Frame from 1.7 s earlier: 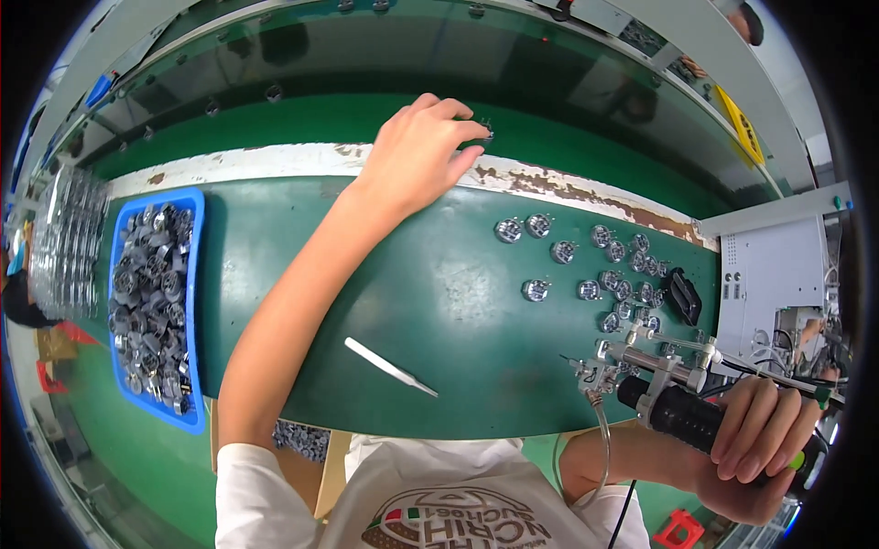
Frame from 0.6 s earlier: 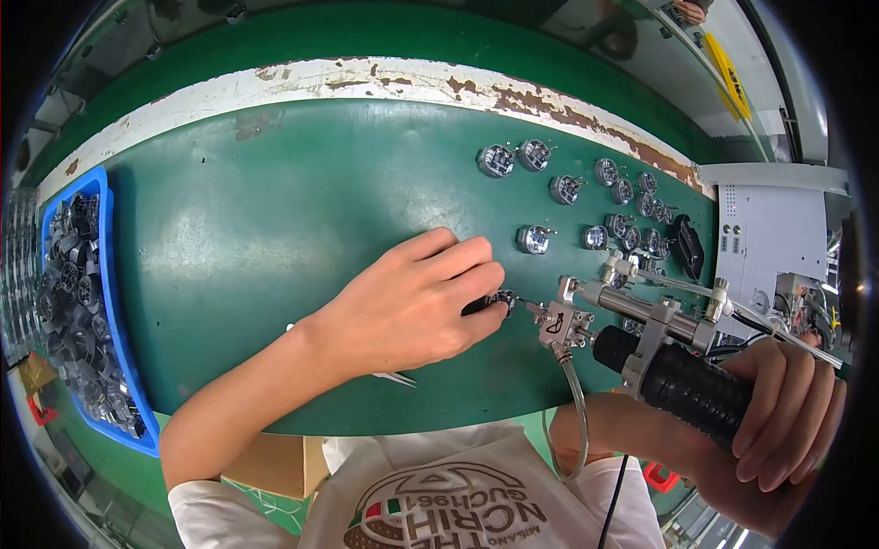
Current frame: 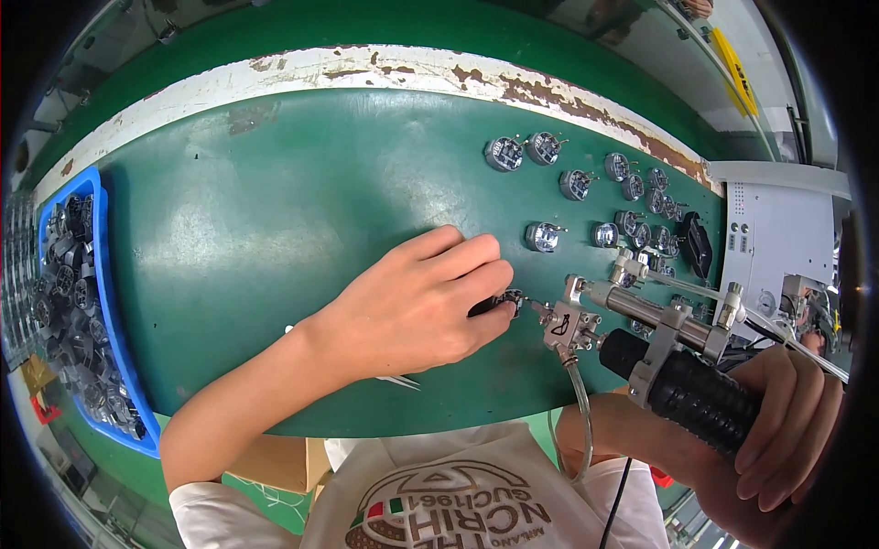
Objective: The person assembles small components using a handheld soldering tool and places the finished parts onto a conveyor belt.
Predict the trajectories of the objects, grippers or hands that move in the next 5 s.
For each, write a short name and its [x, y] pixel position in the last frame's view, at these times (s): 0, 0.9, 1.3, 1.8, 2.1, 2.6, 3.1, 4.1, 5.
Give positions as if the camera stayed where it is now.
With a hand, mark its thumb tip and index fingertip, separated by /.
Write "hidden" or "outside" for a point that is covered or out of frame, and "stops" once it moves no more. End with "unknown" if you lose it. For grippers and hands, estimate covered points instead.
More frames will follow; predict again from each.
handheld black power tool with metal feeder: [673, 377] [666, 402] [657, 399] [655, 390] [709, 429] [711, 404] [726, 418] [697, 385] [684, 373]
round gray plug component: [497, 302] [504, 303] [500, 304] [509, 304] [476, 280] [71, 399] hidden hidden hidden
round gray plug component: [164, 16] [164, 16] [164, 16] [164, 16] [164, 16] [164, 16] [164, 16] [520, 303] [519, 301]
left hand: [486, 314]/[483, 314] [484, 315]/[516, 288] [480, 318]/[512, 290] [483, 314]/[511, 291] [449, 300]/[475, 274] [68, 385]/[53, 379] [416, 11]/outside [505, 321]/[509, 310] [506, 322]/[503, 313]

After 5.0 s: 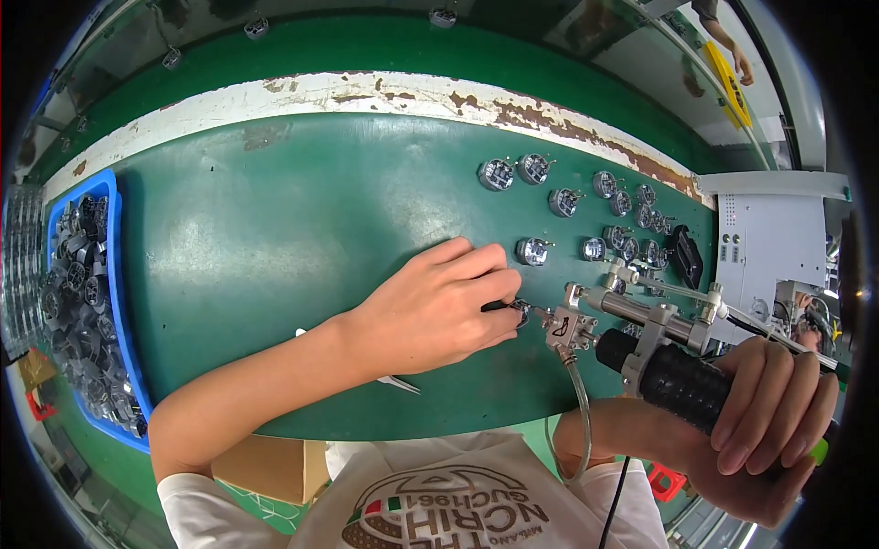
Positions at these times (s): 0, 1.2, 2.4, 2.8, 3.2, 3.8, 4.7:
handheld black power tool with metal feeder: [665, 371] [654, 398] [706, 409] [714, 416] [725, 437] [695, 395] [658, 376]
round gray plug component: [510, 310] [511, 314] [86, 348] hidden hidden hidden hidden
round gray plug component: [255, 27] [255, 27] [255, 27] [255, 27] [441, 23] [501, 320] [505, 320]
left hand: [499, 333]/[496, 324] [490, 330]/[518, 300] [112, 347]/[75, 326] [43, 364]/[24, 342] [421, 37]/[434, 22] [490, 336]/[498, 324] [495, 328]/[502, 324]

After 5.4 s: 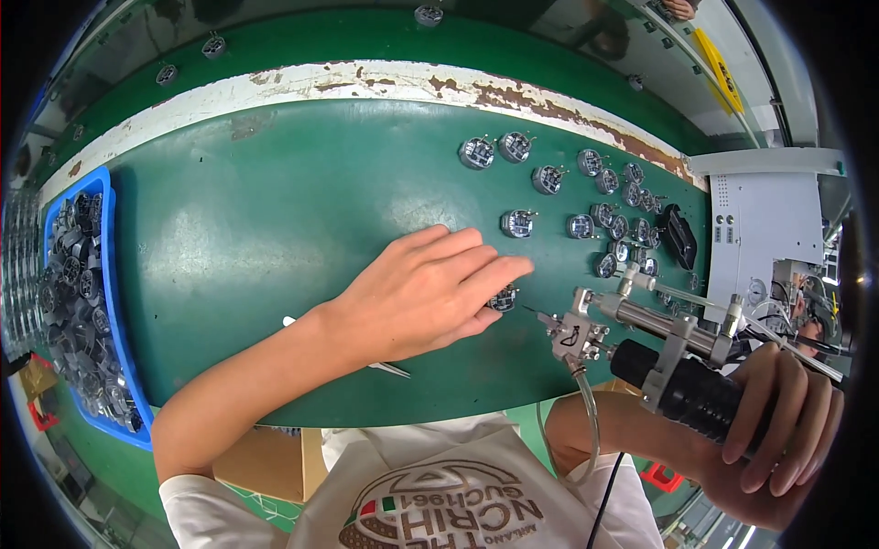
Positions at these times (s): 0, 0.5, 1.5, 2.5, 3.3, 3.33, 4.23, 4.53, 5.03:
handheld black power tool with metal feeder: [676, 380] [648, 377] hidden [717, 391] [664, 355] [664, 355] [662, 354] [662, 356] [658, 340]
round gray plug component: [501, 296] [502, 299] [277, 202] hidden hidden hidden hidden hidden hidden
round gray plug component: [213, 47] [213, 47] [213, 47] [345, 29] [495, 298] stops
left hand: [484, 312]/[511, 282] [477, 317]/[506, 286] [248, 255]/[228, 216] [344, 34]/[348, 25] [495, 307]/[494, 306] stops

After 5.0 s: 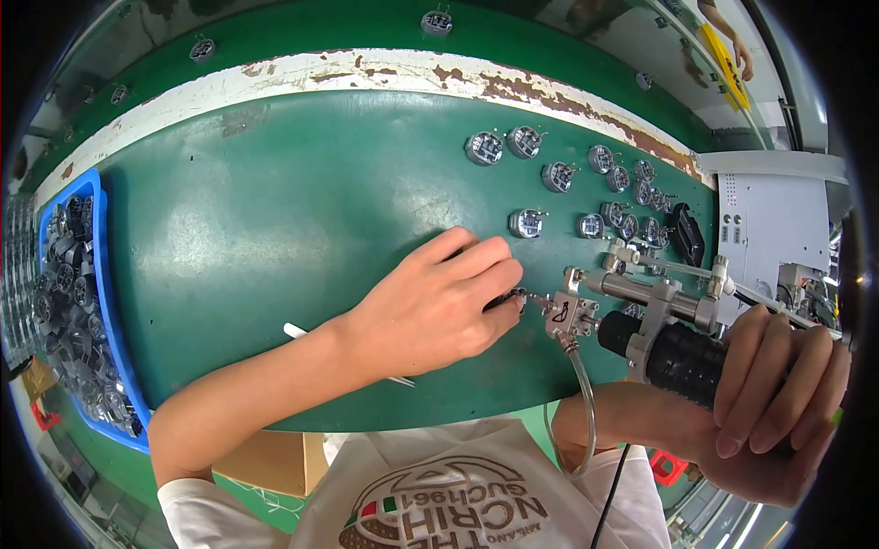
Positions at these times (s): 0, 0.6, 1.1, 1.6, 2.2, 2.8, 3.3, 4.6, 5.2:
handheld black power tool with metal feeder: [666, 349] [667, 387] [653, 391] [691, 396] [709, 406] [719, 426] [686, 375] [712, 406] [654, 377]
round gray plug component: [504, 299] [508, 298] [508, 305] [509, 297] [32, 305] hidden hidden hidden hidden
round gray plug component: [118, 93] [118, 93] [118, 93] [118, 93] [118, 93] [207, 45] [494, 290] [503, 296] [503, 294]
left hand: [500, 310]/[493, 310] [491, 315]/[517, 282] [489, 314]/[515, 284] [485, 310]/[504, 281] [47, 270]/[33, 252] [219, 56]/[219, 41] [484, 309]/[492, 299] [484, 309]/[498, 289] [483, 308]/[509, 277]

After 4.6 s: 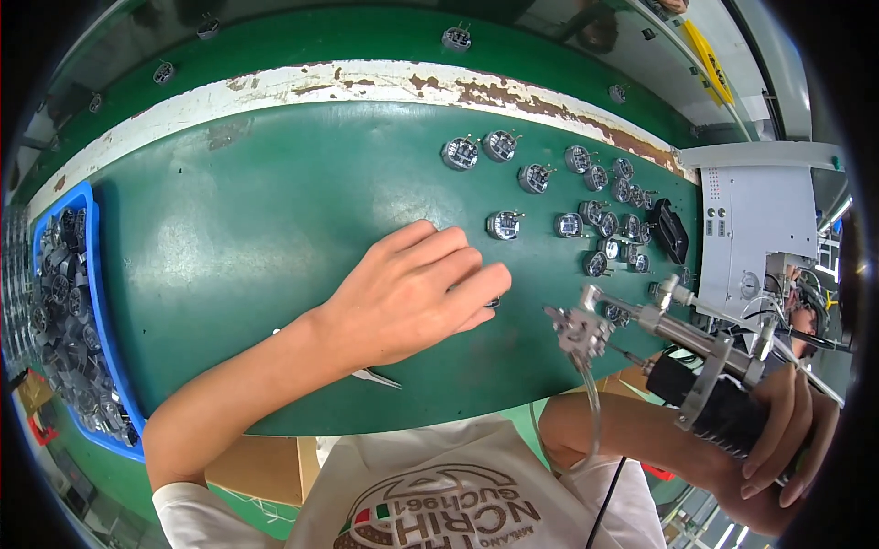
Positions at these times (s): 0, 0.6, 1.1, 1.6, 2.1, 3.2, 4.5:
handheld black power tool with metal feeder: [700, 395] [636, 369] [648, 393] [703, 392] [702, 386] [670, 360] [686, 369]
round gray plug component: [163, 73] [163, 73] [163, 73] [163, 73] [163, 73] [489, 276] [496, 280]
left hand: [467, 311]/[480, 291] [466, 311]/[489, 279] [471, 311]/[496, 281] [453, 301]/[463, 275] [29, 289]/[22, 275] [477, 293]/[483, 287] [476, 296]/[501, 262]

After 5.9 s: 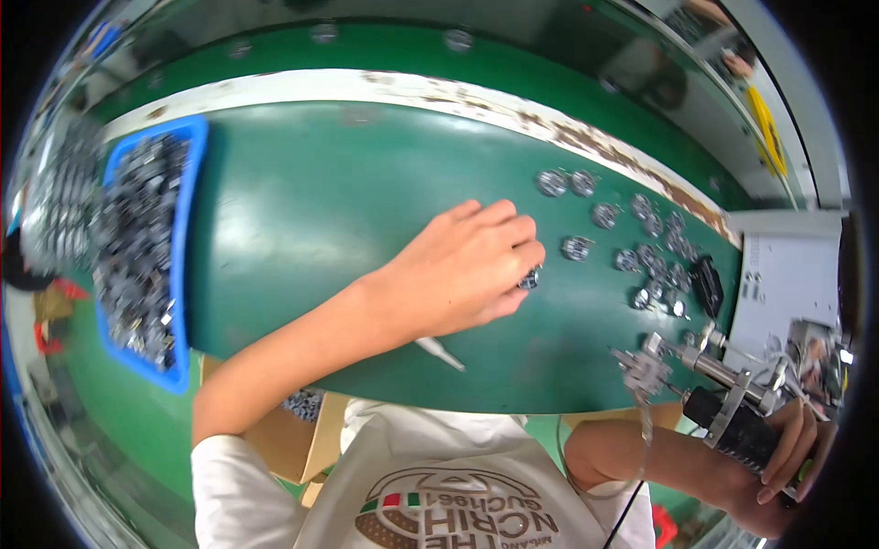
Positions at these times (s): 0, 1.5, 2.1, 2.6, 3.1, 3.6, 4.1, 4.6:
handheld black power tool with metal feeder: [728, 419] [705, 390] [684, 373] [685, 356] [691, 372] [686, 362] [683, 352] [720, 434]
round gray plug component: [323, 33] [553, 265] [559, 308] [557, 308] [556, 307] [558, 307] [558, 307] hidden
left hand: [507, 288]/[523, 265] [531, 271]/[532, 262] [538, 320]/[541, 317] [538, 320]/[546, 317] [540, 318]/[555, 311] [542, 318]/[553, 312] [545, 320]/[551, 315] [541, 319]/[557, 304]

